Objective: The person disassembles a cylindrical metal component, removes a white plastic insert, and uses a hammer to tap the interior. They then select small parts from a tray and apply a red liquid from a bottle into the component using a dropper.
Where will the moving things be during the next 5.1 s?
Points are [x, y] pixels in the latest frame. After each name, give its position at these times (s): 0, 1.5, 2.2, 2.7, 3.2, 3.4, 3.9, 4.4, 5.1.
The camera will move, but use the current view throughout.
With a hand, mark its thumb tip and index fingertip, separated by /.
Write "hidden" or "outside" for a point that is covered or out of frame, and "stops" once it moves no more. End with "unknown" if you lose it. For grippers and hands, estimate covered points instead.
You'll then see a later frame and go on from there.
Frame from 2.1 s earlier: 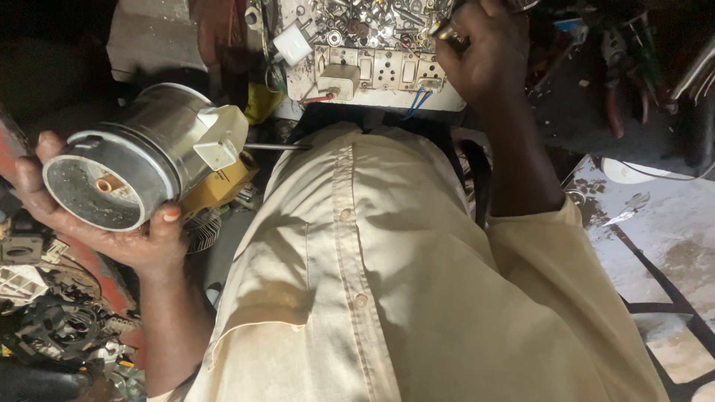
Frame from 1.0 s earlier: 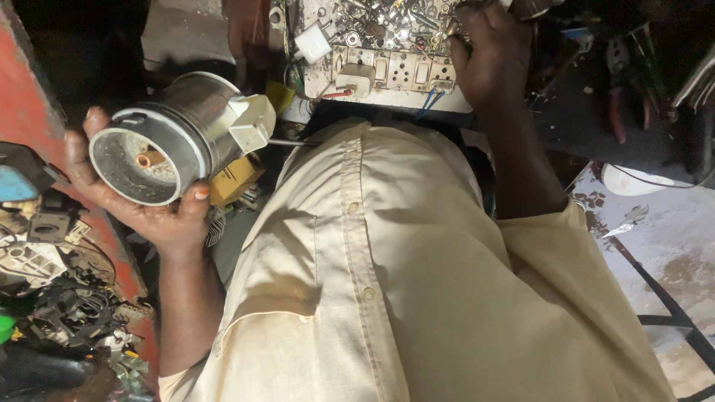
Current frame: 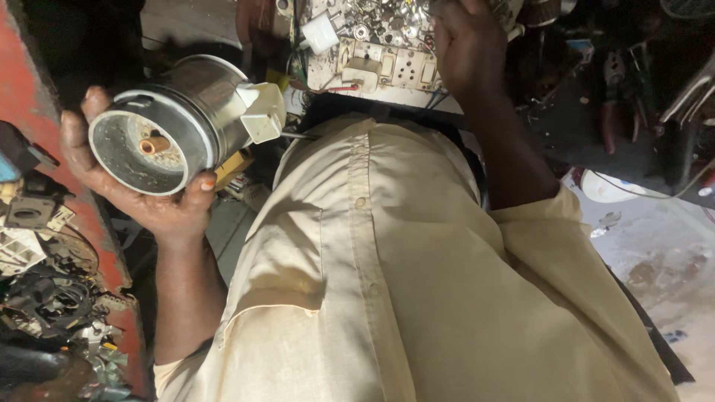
steel mixer jar with white handle: [179, 123] [178, 123] [180, 126] [174, 124] [158, 143] [153, 146] [120, 169] [116, 169] [112, 169]
small brass bushing: [152, 145] [151, 147] [153, 149] [152, 144] [153, 140] [150, 143] [118, 165] [116, 82] [128, 165]
left hand: [209, 177]/[74, 127] [206, 172]/[69, 130] [211, 178]/[70, 128] [205, 179]/[72, 127] [214, 167]/[88, 117] [213, 170]/[83, 116] [185, 187]/[38, 141] [177, 188]/[35, 139] [177, 190]/[33, 132]
right hand: [438, 24]/[435, 10] [443, 27]/[452, 6] [435, 18]/[445, 4] [421, 13]/[419, 4] [413, 34]/[422, 33] [393, 35]/[399, 21] [162, 186]/[139, 151] [138, 100]/[117, 83] [158, 179]/[127, 163]

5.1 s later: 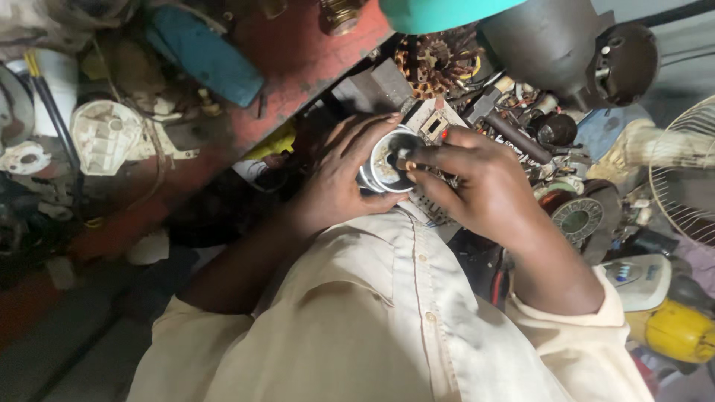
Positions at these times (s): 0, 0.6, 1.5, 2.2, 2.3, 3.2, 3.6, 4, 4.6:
hammer: [505, 126] [505, 126] [505, 126] [505, 126] [505, 126] [505, 126] [505, 126] [499, 105] [491, 196]
small brass bushing: [408, 165] [392, 160] [393, 160] [395, 160] [393, 161] stops
right hand: [423, 183]/[420, 165] [402, 173]/[400, 151] [475, 168]/[482, 158] [410, 166]/[421, 163] [409, 168]/[417, 165] [585, 103]/[604, 92] [491, 126]/[503, 109] [508, 124]/[518, 103] [497, 232]/[484, 212]

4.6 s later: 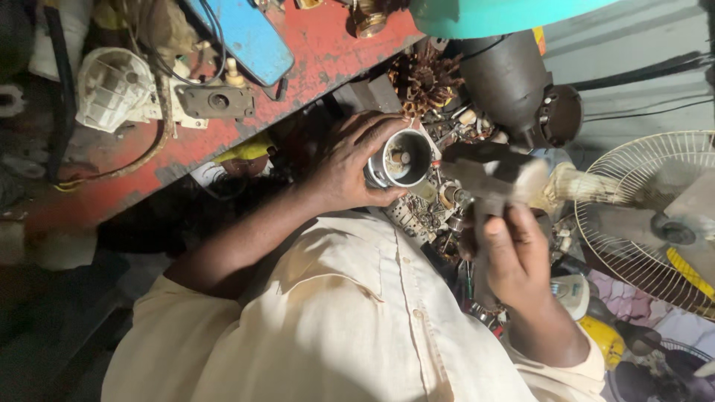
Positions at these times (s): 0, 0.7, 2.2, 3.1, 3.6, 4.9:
hammer: [492, 192] [447, 163] [407, 157] [329, 153] [336, 152] [277, 143]
left hand: [401, 190]/[407, 121] [399, 190]/[393, 120] [402, 193]/[399, 125] [399, 195]/[397, 120] stops
right hand: [497, 224]/[482, 208] [505, 208]/[488, 188] [492, 211]/[480, 194] [466, 208]/[457, 193] [466, 208]/[457, 190] [447, 202]/[440, 188]

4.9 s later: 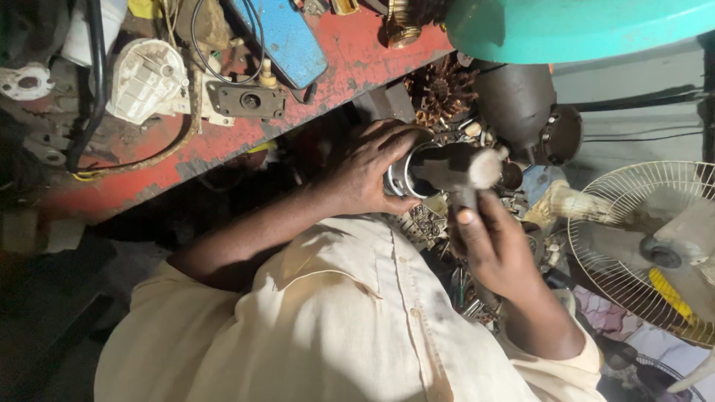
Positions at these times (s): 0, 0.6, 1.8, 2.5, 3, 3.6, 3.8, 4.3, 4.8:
steel mixer jar with white handle: [413, 172] [408, 175] [422, 175] [423, 176] [422, 175] [420, 174] [423, 175] [579, 227] [572, 162]
hammer: [463, 181] [452, 183] [550, 151] [464, 147] hidden hidden hidden hidden [521, 188]
small brass bushing: hidden hidden [419, 171] [418, 172] [420, 169] [417, 170] [418, 171] [577, 219] [559, 142]
left hand: [413, 202]/[421, 131] [412, 205]/[421, 134] [416, 203]/[432, 136] [415, 206]/[432, 138] [416, 202]/[432, 135] [413, 203]/[431, 136] [418, 206]/[441, 139] [553, 256]/[577, 162] [540, 107]/[579, 113]
right hand: [466, 217]/[458, 203] [455, 216]/[451, 199] [535, 185]/[538, 164] [466, 163]/[470, 148] [462, 187]/[467, 177] [510, 179]/[517, 166] [508, 203]/[515, 192] [529, 228]/[536, 218] [507, 257]/[515, 245]

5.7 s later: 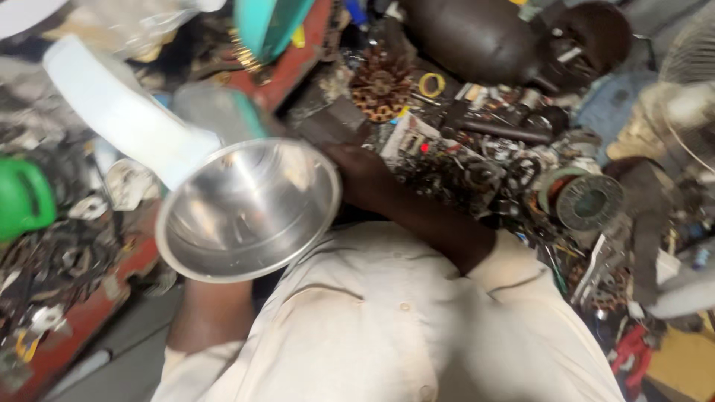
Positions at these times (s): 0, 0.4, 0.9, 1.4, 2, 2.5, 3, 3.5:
steel mixer jar with white handle: [229, 190] [288, 178] [287, 171] [280, 220] [331, 187] [326, 184] [364, 188] [314, 194]
dark metal tube punch: hidden [378, 171] [504, 198] [489, 158] [553, 257] [529, 223] hidden hidden
left hand: [168, 137]/[212, 106] [227, 150]/[257, 125] [229, 145]/[267, 129] [229, 190]/[263, 180] [293, 149]/[322, 147] [295, 147]/[315, 143] [343, 149]/[351, 151] [304, 151]/[316, 148]
right hand: [323, 183]/[319, 155] [375, 182]/[378, 159] [485, 205]/[494, 202] [478, 166]/[482, 156] [539, 257]/[557, 250] [520, 230]/[540, 220] [508, 276]/[514, 272] [489, 248]/[491, 240]

